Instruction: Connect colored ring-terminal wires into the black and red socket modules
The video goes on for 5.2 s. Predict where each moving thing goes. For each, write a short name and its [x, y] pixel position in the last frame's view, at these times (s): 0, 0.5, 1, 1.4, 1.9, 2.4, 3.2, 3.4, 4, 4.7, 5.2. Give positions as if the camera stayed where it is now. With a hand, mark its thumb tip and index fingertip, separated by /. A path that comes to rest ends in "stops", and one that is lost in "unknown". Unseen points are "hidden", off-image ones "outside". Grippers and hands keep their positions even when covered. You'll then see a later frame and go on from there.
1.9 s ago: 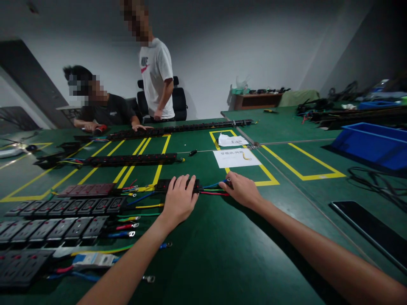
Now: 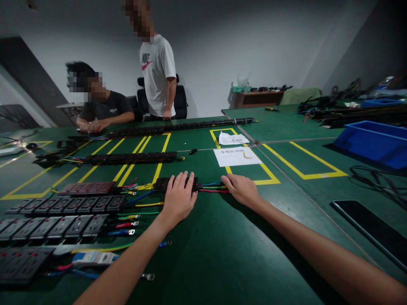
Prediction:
right hand: [223, 177]/[229, 187] [223, 178]/[230, 187] [222, 178]/[229, 187] [222, 178]/[229, 187] [222, 178]/[230, 187] [222, 178]/[229, 187] [223, 179]/[230, 186] [223, 177]/[230, 186] [223, 178]/[228, 181] [225, 182]/[225, 184] [225, 181]/[222, 178]

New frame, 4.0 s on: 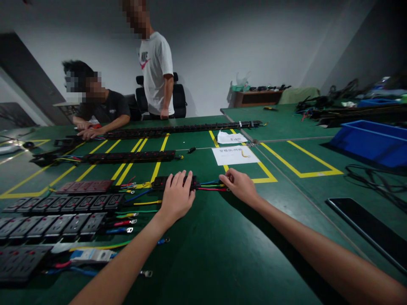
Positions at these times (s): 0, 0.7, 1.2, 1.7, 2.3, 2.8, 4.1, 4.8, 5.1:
right hand: [221, 176]/[225, 180] [223, 180]/[223, 182] [222, 179]/[220, 176] [218, 184]/[220, 187] [217, 179]/[222, 179] [218, 179]/[222, 179] [218, 179]/[220, 178] [219, 187]/[220, 183] [219, 187]/[222, 187]

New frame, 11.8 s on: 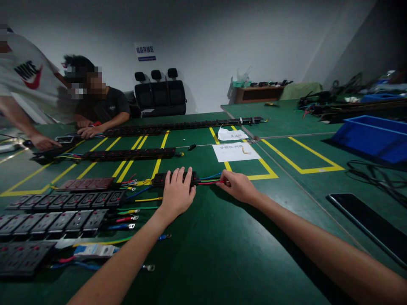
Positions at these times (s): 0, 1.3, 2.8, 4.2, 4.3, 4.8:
right hand: [219, 184]/[222, 183] [218, 184]/[224, 185] [224, 172]/[230, 179] [217, 180]/[226, 182] stops

